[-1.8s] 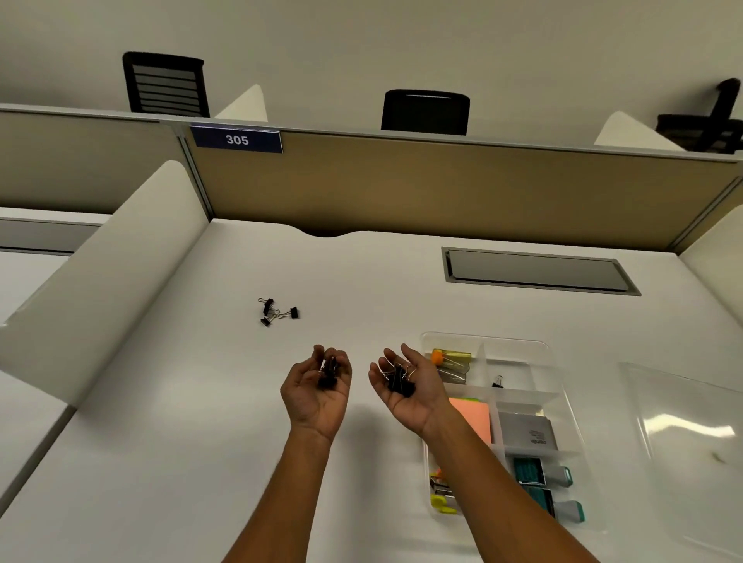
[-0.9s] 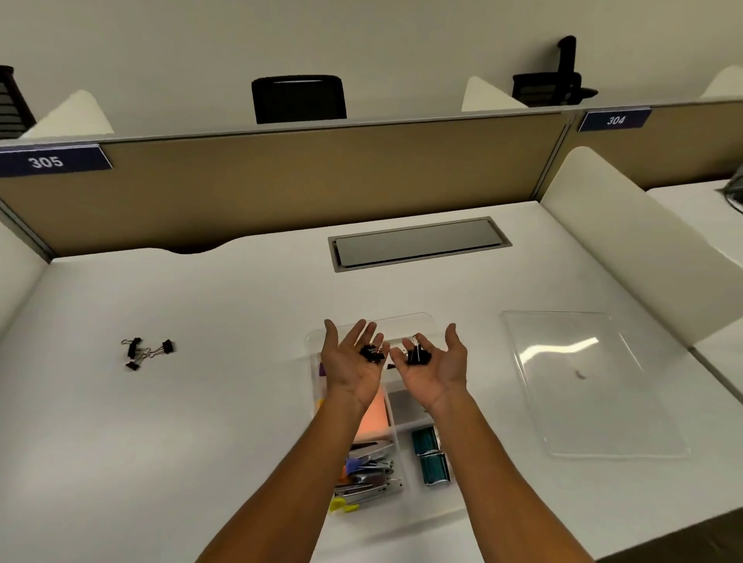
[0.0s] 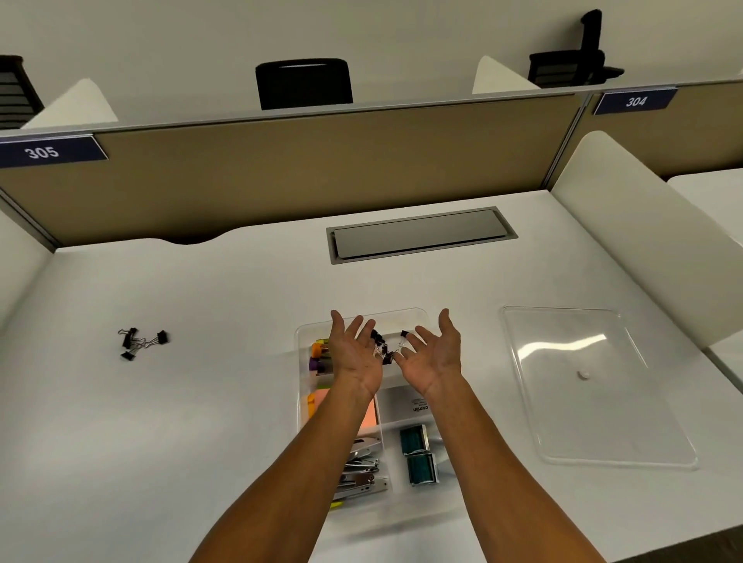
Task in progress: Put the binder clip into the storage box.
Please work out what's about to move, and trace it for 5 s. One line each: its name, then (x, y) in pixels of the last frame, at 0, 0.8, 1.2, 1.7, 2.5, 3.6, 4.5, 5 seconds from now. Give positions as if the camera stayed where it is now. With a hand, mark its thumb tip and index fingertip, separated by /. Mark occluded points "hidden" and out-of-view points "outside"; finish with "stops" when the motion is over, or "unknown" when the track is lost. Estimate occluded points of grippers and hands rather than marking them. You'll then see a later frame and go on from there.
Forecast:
pair of black binder clips: (129, 345) (129, 345) (129, 345) (129, 345) (129, 345) (136, 344) (102, 362) (102, 377)
left hand: (340, 312)/(366, 317) (258, 322)/(297, 311) (139, 347)/(192, 325) (1, 389)/(73, 360) (30, 347)/(61, 348) (136, 353)/(137, 344) (106, 366)/(110, 353) (110, 366)/(110, 364)
right hand: (438, 310)/(411, 327) (378, 302)/(350, 309) (285, 301)/(259, 313) (194, 298)/(177, 318) (115, 302)/(120, 315) (156, 345)/(134, 336) (169, 355)/(167, 345) (177, 363)/(170, 359)

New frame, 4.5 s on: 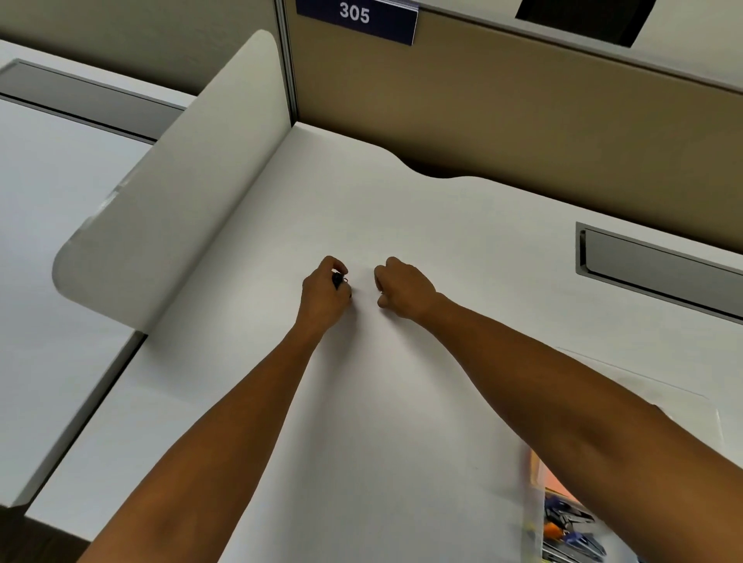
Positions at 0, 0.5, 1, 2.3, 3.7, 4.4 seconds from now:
pair of black binder clips: (338, 280) (339, 298) (351, 311) (529, 417) hidden hidden
black binder clip: hidden hidden (406, 335) (600, 488) hidden hidden
left hand: (340, 285)/(347, 273) (351, 291)/(348, 288) (356, 300)/(360, 298) (544, 402)/(547, 401) (653, 409)/(644, 393) (660, 430)/(651, 399)
right hand: (388, 298)/(388, 286) (400, 313)/(393, 305) (405, 323)/(401, 324) (603, 443)/(568, 427) outside/(713, 419) outside/(742, 443)

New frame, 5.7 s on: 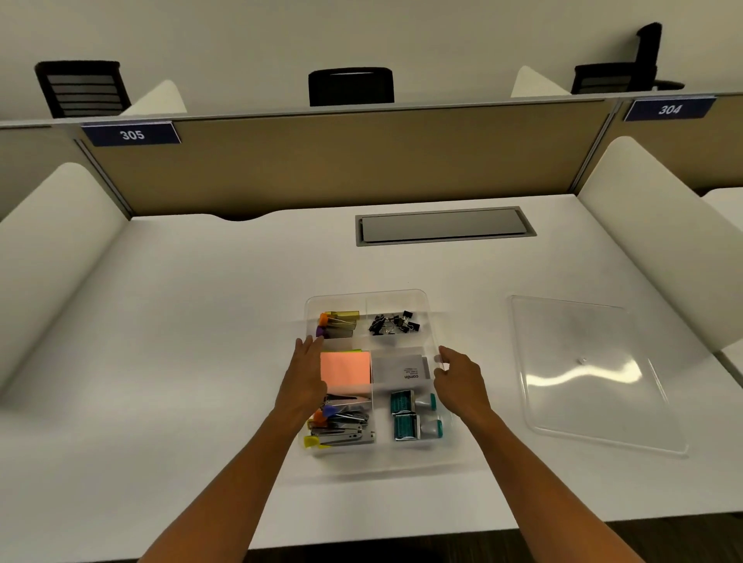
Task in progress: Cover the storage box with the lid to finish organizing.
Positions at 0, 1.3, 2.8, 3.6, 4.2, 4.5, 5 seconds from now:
clear plastic lid: (587, 367) (587, 367) (591, 368) (616, 187) (470, 288) (418, 318) (373, 354)
left hand: (320, 382)/(318, 335) (514, 377)/(504, 338) (558, 358)/(522, 343) (678, 257)/(618, 199) (412, 272)/(409, 251) (345, 301)/(340, 291) (304, 339)/(298, 328)
right hand: (439, 371)/(438, 353) (547, 395)/(588, 360) (662, 380)/(660, 370) (561, 293)/(581, 266) (490, 313)/(519, 262) (468, 322)/(497, 281) (407, 363)/(437, 329)

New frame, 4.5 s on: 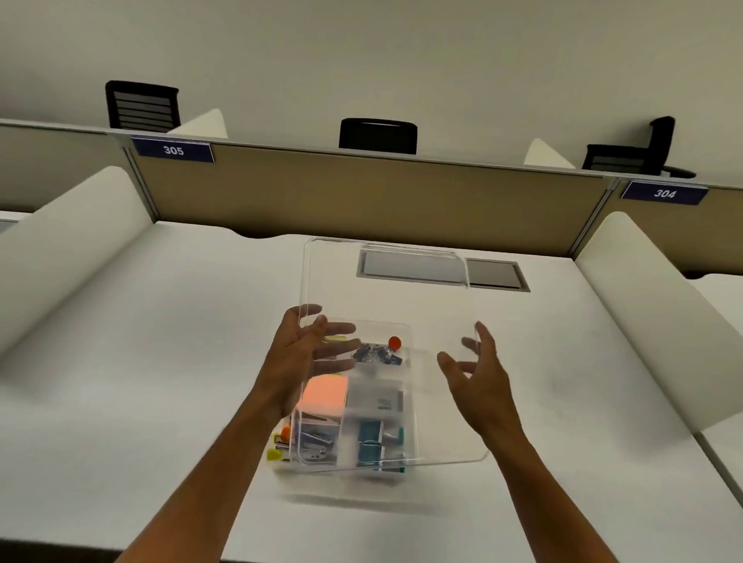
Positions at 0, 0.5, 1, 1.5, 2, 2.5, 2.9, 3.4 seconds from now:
clear plastic lid: (392, 346) (348, 378) (345, 386) stops
left hand: (325, 318)/(323, 309) (285, 352)/(283, 342) (288, 363)/(287, 356) (302, 358)/(290, 331) (331, 343)/(314, 317) (328, 349)/(318, 328) (328, 373)/(325, 355) (326, 415)/(314, 373)
right hand: (438, 356)/(472, 323) (378, 390)/(414, 363) (381, 392)/(414, 371) (379, 380)/(409, 356) (373, 349)/(401, 327) (370, 352)/(402, 324) (367, 371)/(393, 344) (358, 421)/(381, 383)

